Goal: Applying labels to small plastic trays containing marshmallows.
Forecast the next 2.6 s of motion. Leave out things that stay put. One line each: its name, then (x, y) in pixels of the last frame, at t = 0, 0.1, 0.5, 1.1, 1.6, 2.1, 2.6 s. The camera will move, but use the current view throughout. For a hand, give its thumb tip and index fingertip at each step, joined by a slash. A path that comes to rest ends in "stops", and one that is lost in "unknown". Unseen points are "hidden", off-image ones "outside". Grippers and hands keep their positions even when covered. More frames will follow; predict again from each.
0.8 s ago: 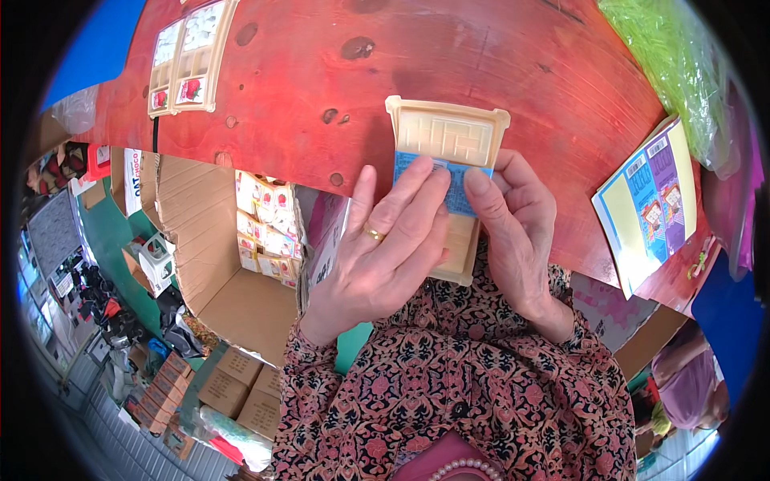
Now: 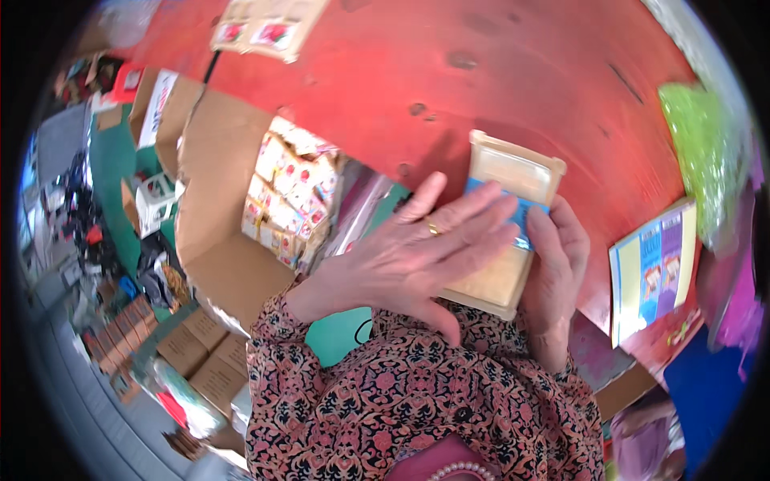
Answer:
beige plastic tray with blue label: (503, 224) (501, 229) (456, 280) (308, 207) (260, 258) hidden hidden
left hand: (458, 337)/(505, 223) (464, 286)/(498, 249) (437, 303)/(456, 292) (304, 244)/(288, 224) (253, 261)/(256, 255) (263, 251)/(264, 253) (217, 216)/(221, 209)
right hand: (538, 210)/(525, 195) (535, 209)/(520, 195) (485, 244)/(463, 231) (445, 241)/(426, 239) (441, 236)/(430, 227) (442, 234)/(433, 225) (442, 277)/(426, 252)

